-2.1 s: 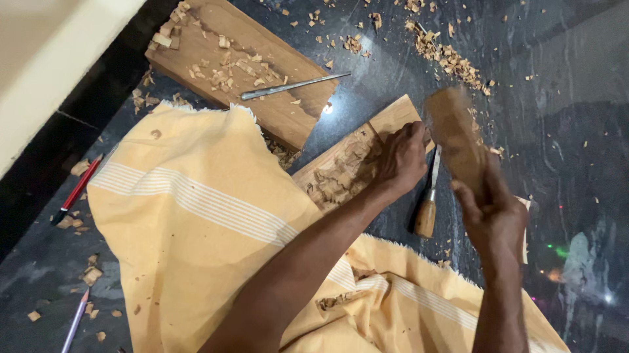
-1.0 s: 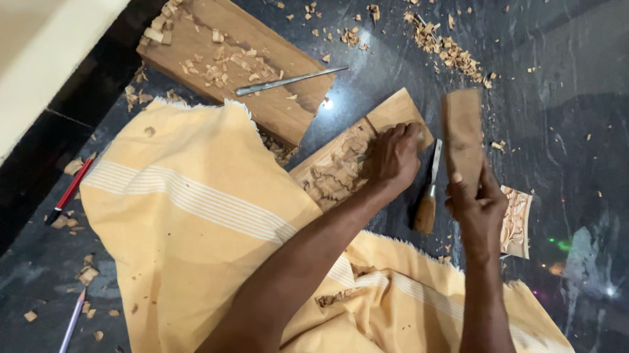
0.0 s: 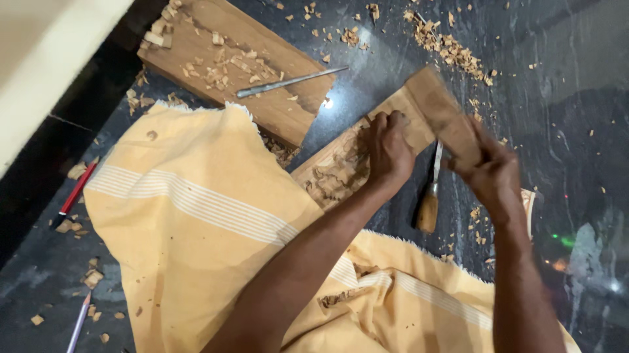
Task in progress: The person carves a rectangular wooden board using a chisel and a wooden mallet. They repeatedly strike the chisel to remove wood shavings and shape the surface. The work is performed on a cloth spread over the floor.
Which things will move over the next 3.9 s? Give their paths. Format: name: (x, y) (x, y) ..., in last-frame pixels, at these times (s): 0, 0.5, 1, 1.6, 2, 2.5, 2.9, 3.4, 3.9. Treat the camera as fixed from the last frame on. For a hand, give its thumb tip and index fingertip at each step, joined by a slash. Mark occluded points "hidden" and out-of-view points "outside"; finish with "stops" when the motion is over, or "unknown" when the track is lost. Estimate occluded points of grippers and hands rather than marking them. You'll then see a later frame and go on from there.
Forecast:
wooden block mallet: (445, 118) (528, 133) (454, 133) (459, 115) (454, 111) (452, 112) (443, 118) (498, 130) (468, 171)
small dark-handled chisel: (391, 124) (405, 131) hidden hidden hidden (391, 121) (398, 133) hidden hidden
left hand: (401, 139)/(405, 120) (413, 137)/(416, 131) (414, 140)/(420, 135) (413, 144)/(416, 127) (409, 138)/(408, 125) (402, 131)/(403, 120) (406, 150)/(412, 134) (408, 162)/(418, 152) (408, 175)/(420, 161)
right hand: (445, 158)/(469, 115) (489, 175)/(535, 139) (449, 179)/(481, 136) (453, 160)/(482, 129) (450, 155)/(473, 116) (453, 151)/(469, 118) (449, 162)/(472, 125) (474, 184)/(519, 146) (442, 212)/(471, 184)

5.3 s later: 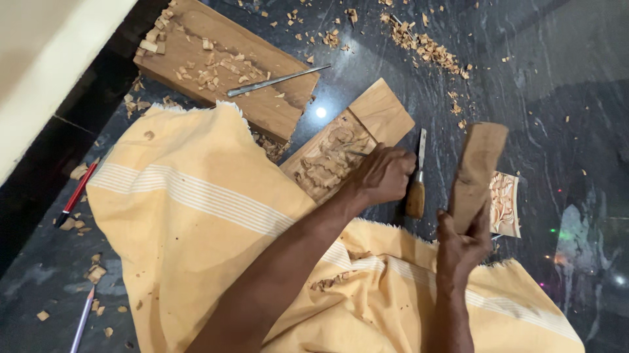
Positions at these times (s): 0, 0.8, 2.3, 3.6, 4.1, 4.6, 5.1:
wooden block mallet: (475, 178) (446, 179) (454, 184) (454, 188) (431, 186) (449, 190) (396, 196)
small dark-handled chisel: (383, 158) (373, 146) (379, 160) (377, 155) (378, 149) (377, 154) (318, 89)
left hand: (402, 174)/(404, 171) (397, 173)/(397, 163) (394, 176)/(394, 173) (393, 173)/(392, 170) (392, 150)/(397, 144) (392, 167)/(396, 157) (329, 68)/(332, 44)
right hand: (442, 214)/(480, 192) (418, 211)/(450, 188) (420, 216)/(462, 195) (413, 223)/(442, 218) (405, 218)/(449, 204) (413, 219)/(437, 210) (384, 215)/(384, 218)

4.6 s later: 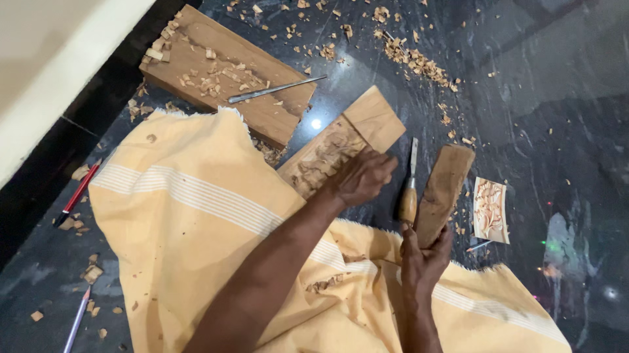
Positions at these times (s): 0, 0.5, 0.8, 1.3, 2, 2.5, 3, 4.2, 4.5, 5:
wooden block mallet: (442, 196) (392, 202) (393, 200) (392, 198) (479, 141) (384, 58) (332, 91) (363, 52) (361, 80) (351, 77)
small dark-handled chisel: (374, 162) (317, 100) (323, 103) (331, 123) (328, 122) (327, 125) (322, 124) (342, 129) (333, 126) (330, 127)
left hand: (388, 174)/(392, 165) (328, 80)/(330, 58) (333, 91)/(330, 88) (339, 124)/(332, 123) (336, 126)/(336, 123) (337, 131)/(336, 125) (333, 133)/(331, 124) (346, 133)/(343, 128) (341, 133)/(342, 127) (337, 135)/(339, 126)
right hand: (408, 224)/(431, 216) (380, 221)/(381, 224) (382, 221)/(381, 224) (379, 220)/(378, 222) (440, 182)/(450, 178) (386, 123)/(425, 66) (369, 91)/(361, 73) (403, 77)/(410, 43) (389, 111)/(395, 65) (385, 112)/(388, 70)

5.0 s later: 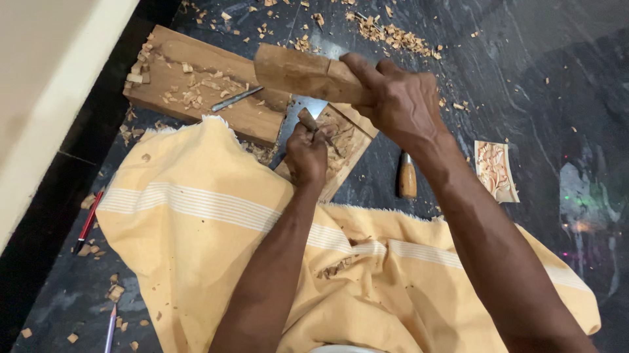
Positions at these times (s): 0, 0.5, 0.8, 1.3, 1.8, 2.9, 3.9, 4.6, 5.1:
wooden block mallet: (314, 76) (346, 42) (342, 55) (341, 67) (341, 82) (361, 68) (389, 181) (391, 176) (388, 175)
small dark-handled chisel: (313, 127) (325, 122) (337, 123) (338, 118) (325, 120) (345, 115) (295, 91) (293, 83) (296, 80)
left hand: (322, 134)/(322, 125) (331, 128)/(331, 124) (338, 128)/(339, 123) (334, 126)/(333, 120) (328, 127)/(330, 122) (340, 124)/(340, 119) (299, 85)/(299, 74) (293, 54)/(298, 58) (300, 55)/(300, 67)
right hand: (356, 103)/(348, 62) (390, 84)/(397, 28) (385, 87)/(386, 35) (382, 85)/(380, 53) (372, 101)/(371, 68) (393, 97)/(398, 60) (373, 197)/(379, 193) (372, 206)/(395, 195) (366, 203)/(395, 186)

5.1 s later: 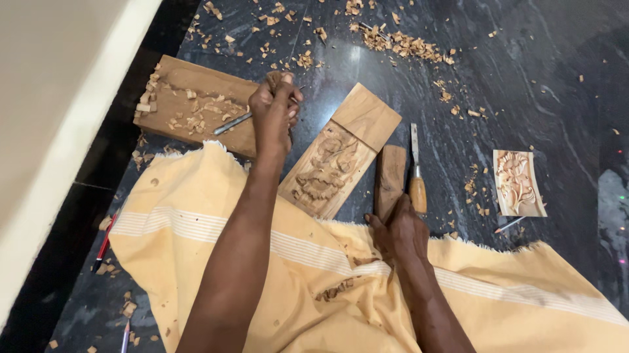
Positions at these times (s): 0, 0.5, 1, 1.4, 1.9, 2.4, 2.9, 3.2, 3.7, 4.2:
wooden block mallet: (390, 188) (388, 204) (393, 194) stops
small dark-handled chisel: (282, 103) (297, 114) (464, 191) (449, 188) stops
large chisel with orange wooden handle: (417, 172) (417, 172) (417, 172) (417, 172) (404, 168) (448, 213) (368, 78) (373, 91) (374, 96) (389, 105)
left hand: (290, 75)/(291, 87) (305, 94)/(314, 101) (404, 196)/(381, 162) (378, 217)/(374, 195) (361, 215)/(356, 207) (449, 221)/(471, 177) (392, 47)/(391, 39) (407, 42)/(409, 51) (411, 55)/(407, 68) (417, 92)/(409, 91)
right hand: (368, 217)/(400, 198) (378, 209)/(411, 184) (447, 192)/(443, 187) (451, 194)/(460, 196) (397, 190)/(411, 183) (473, 226)/(451, 221) (453, 206)/(439, 205) (447, 204)/(435, 202) (443, 202)/(432, 201) outside/(480, 3)

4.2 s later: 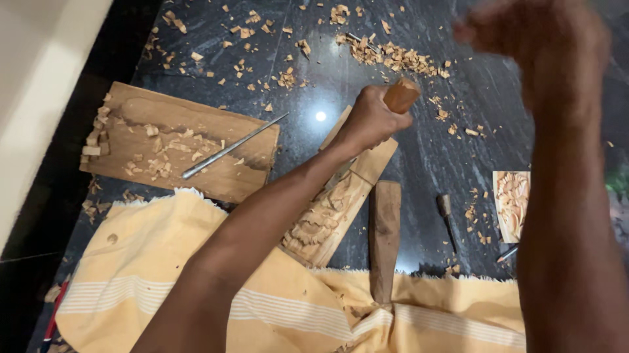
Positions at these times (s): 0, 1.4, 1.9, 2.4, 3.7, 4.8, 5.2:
wooden block mallet: (384, 239) (384, 239) (483, 160) (430, 99) (424, 95) (431, 88) (443, 88)
large chisel with orange wooden handle: (374, 129) (367, 125) (370, 131) (371, 135) (367, 135) (366, 136) (357, 123)
left hand: (407, 117)/(397, 116) (409, 112)/(401, 102) (402, 122)/(401, 112) (403, 123)/(399, 117) (400, 122)/(395, 112) (398, 123)/(392, 117) (393, 107)/(389, 93)
right hand: outside/(488, 24) (437, 112)/(437, 110) (483, 179)/(475, 174) (465, 100)/(461, 94) (423, 131)/(446, 96) (426, 126)/(447, 99) (428, 124)/(460, 88)

